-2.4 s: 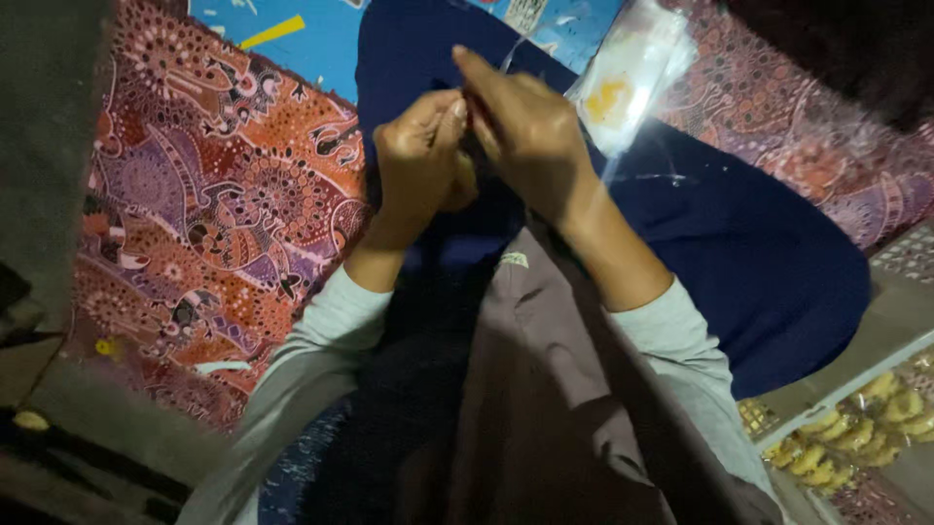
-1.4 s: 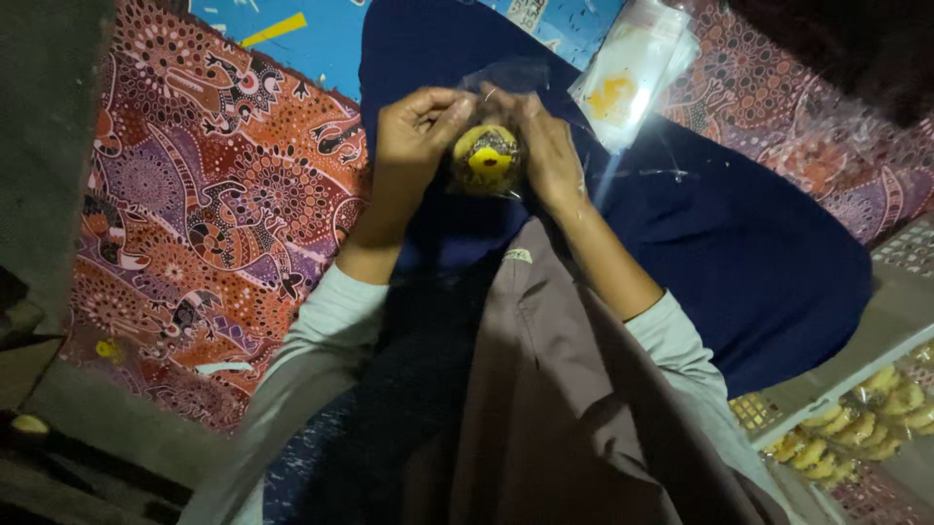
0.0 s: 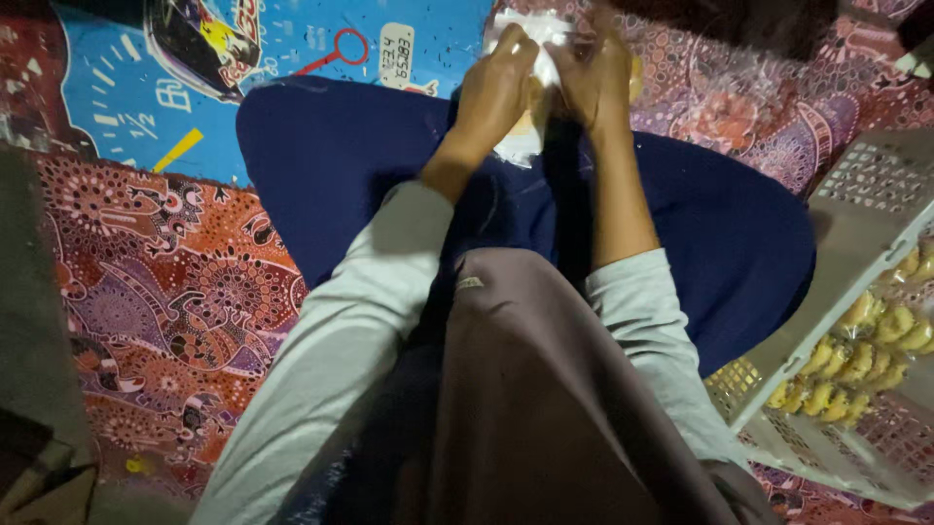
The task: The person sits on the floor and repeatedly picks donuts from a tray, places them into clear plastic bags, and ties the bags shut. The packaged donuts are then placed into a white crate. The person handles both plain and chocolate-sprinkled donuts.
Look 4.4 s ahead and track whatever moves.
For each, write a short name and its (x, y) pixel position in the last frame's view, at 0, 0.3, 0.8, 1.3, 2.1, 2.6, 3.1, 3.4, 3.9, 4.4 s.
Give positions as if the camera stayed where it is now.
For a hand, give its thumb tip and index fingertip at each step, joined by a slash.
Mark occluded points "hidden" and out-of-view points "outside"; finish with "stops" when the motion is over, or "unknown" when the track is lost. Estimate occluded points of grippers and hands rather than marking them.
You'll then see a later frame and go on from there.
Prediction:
sprinkled donut in clear bag: hidden (527, 16) outside outside (358, 44) (308, 213) (314, 202) (319, 184) (326, 216) (392, 240)
left hand: (525, 69)/(525, 44) outside outside outside (433, 160)/(347, 81) (267, 188)/(273, 182) (257, 192)/(259, 173) (282, 196)/(284, 176) (252, 201)/(263, 185) (267, 207)/(290, 189)
right hand: (563, 38)/(587, 12) (559, 35)/(566, 7) outside unknown

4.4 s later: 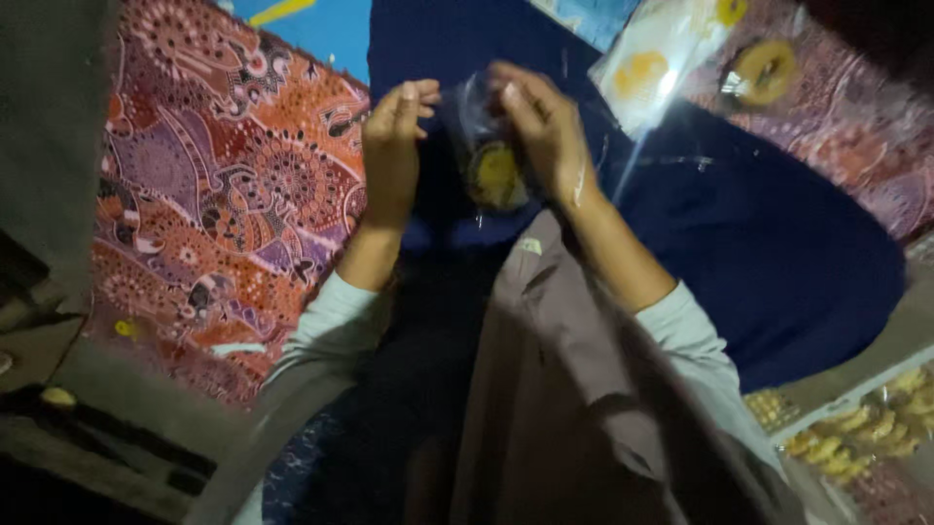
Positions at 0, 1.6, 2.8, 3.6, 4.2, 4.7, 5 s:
sprinkled donut in clear bag: (495, 171) (757, 78) (735, 77) stops
right hand: (506, 99)/(500, 77) (804, 75)/(841, 72) outside outside outside outside (712, 19)/outside

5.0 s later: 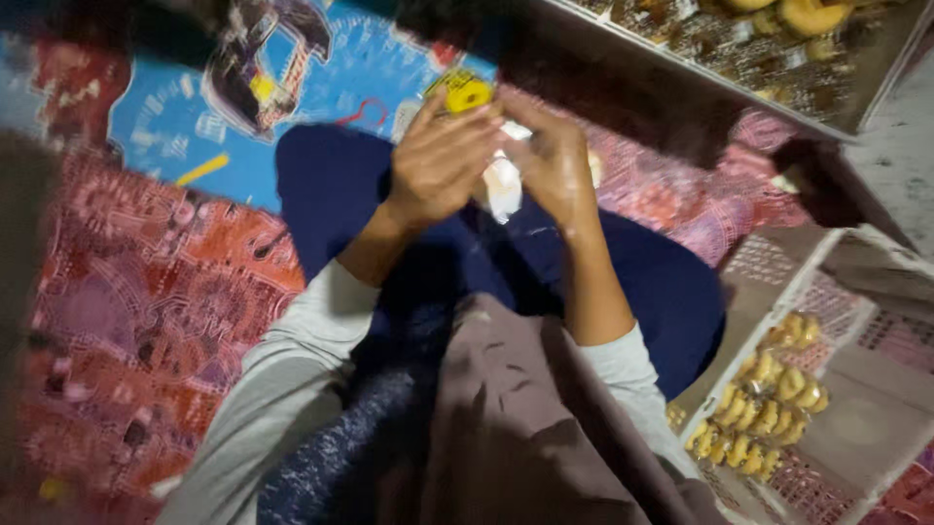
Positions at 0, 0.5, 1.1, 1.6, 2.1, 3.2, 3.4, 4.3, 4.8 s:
chocolate-sprinkled donut: (461, 99) (348, 232) (352, 216) (353, 196) (557, 184) (772, 325) (810, 350) (862, 347) outside
clear bag with yellow logo: (461, 92) (360, 217) (366, 206) (363, 198) (557, 184) hidden hidden hidden hidden
clear bag with yellow logo: hidden hidden hidden hidden hidden hidden hidden (534, 133) (604, 55)
left hand: (497, 164)/(501, 131) (341, 195)/(342, 180) (316, 210)/(318, 187) (325, 217)/(334, 221) (515, 178)/(511, 174) (557, 177)/(553, 154) (503, 150)/(508, 126) (531, 125)/(527, 78) (598, 37)/(588, 1)
right hand: (505, 138)/(504, 102) (363, 212)/(357, 194) (384, 240)/(375, 206) (400, 190)/(400, 201) (567, 177)/(574, 165) (776, 302)/(792, 299) (767, 303)/(787, 299) (574, 152)/(593, 121) (636, 104)/(625, 83)

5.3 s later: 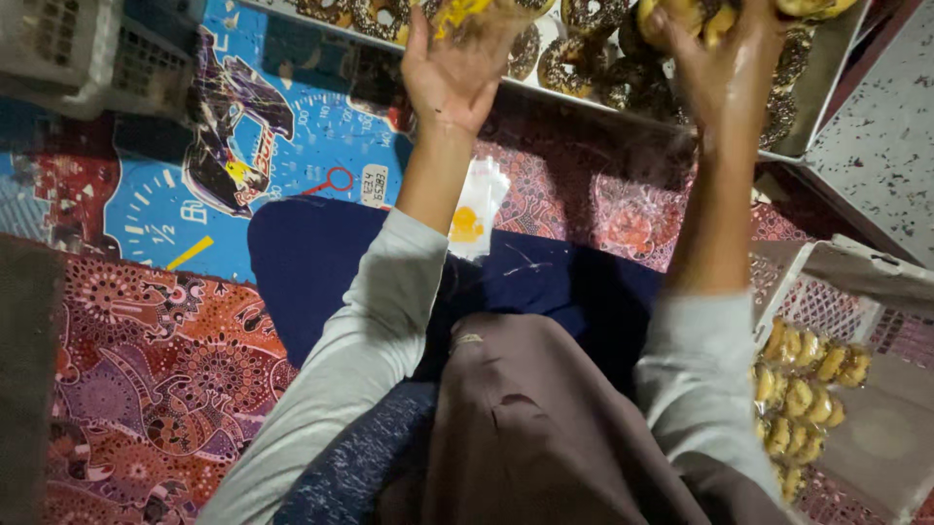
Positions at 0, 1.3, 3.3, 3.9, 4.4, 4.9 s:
chocolate-sprinkled donut: (686, 17) (318, 304) (332, 286) (340, 298) (341, 272) (339, 243)
clear bag with yellow logo: (467, 17) (318, 281) (335, 271) (338, 282) (340, 266) (339, 243)
left hand: (409, 9)/outside (308, 259)/(327, 249) (311, 268)/(321, 256) (298, 272)/(318, 263) (314, 246)/(318, 243) (314, 233)/(305, 221)
right hand: (631, 36)/outside (330, 284)/(338, 284) (424, 193)/(419, 184) (356, 249)/(347, 256) (351, 212)/(349, 232) (374, 210)/(374, 226)

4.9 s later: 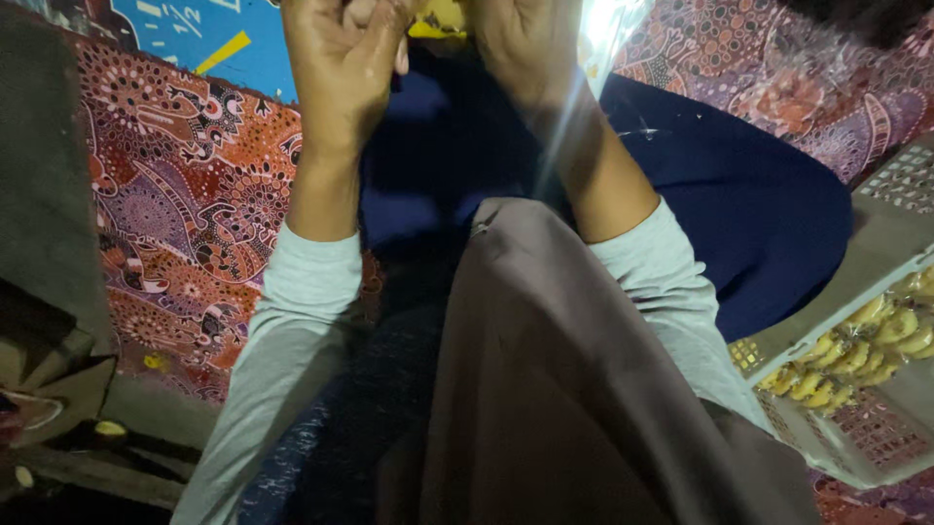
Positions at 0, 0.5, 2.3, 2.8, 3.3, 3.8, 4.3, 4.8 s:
chocolate-sprinkled donut: (436, 17) (448, 79) (691, 61) stops
clear bag with yellow logo: (436, 17) (448, 79) (691, 61) stops
sprinkled donut in clear bag: hidden hidden hidden hidden (380, 138) (350, 137) (371, 117) (411, 90)
left hand: outside (424, 110)/(421, 108) outside outside (404, 32)/(422, 28) (399, 58)/(410, 40) (357, 43)/(372, 26) (397, 69)/(395, 86)
right hand: outside/(474, 8) (488, 64)/(504, 26) outside outside (447, 44)/(455, 46) (440, 11)/outside (450, 65)/(427, 56) (469, 36)/(486, 59)

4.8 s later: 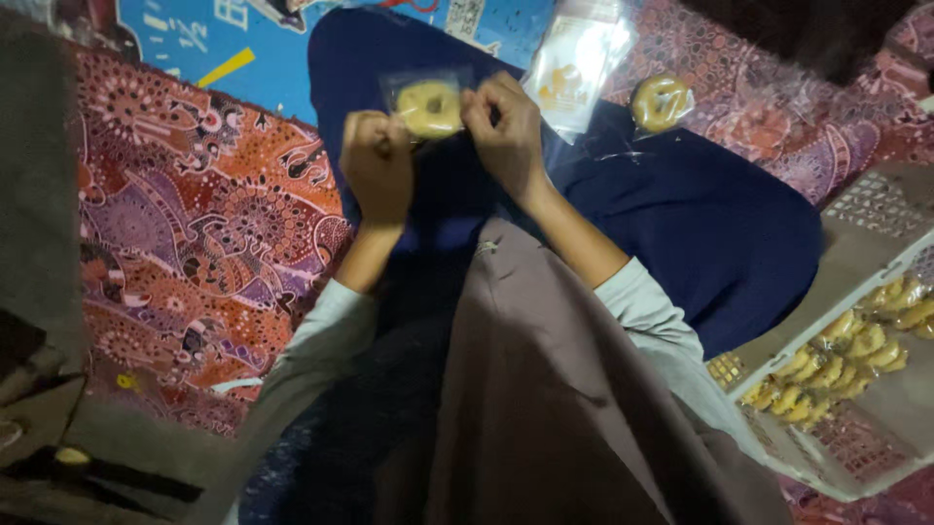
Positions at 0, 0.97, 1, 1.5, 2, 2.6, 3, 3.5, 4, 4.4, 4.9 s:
sprinkled donut in clear bag: (429, 109) (639, 115) stops
chocolate-sprinkled donut: hidden hidden hidden hidden outside outside (416, 126) (398, 153) (406, 121) (393, 103) (409, 135)
clear bag with yellow logo: hidden outside outside outside outside outside (421, 108) (397, 146) (403, 111) (392, 98) (403, 119)
left hand: (401, 102)/(397, 117) outside outside outside outside outside (397, 87)/(409, 80) (384, 108)/(387, 97) (364, 112)/(330, 89) (354, 97)/(359, 96) (362, 129)/(369, 146)
right hand: (466, 74)/(481, 95) outside outside outside outside outside (456, 96)/(462, 79) (398, 125)/(374, 92) (428, 140)/(425, 105) (425, 71)/(415, 67) (436, 103)/(452, 123)

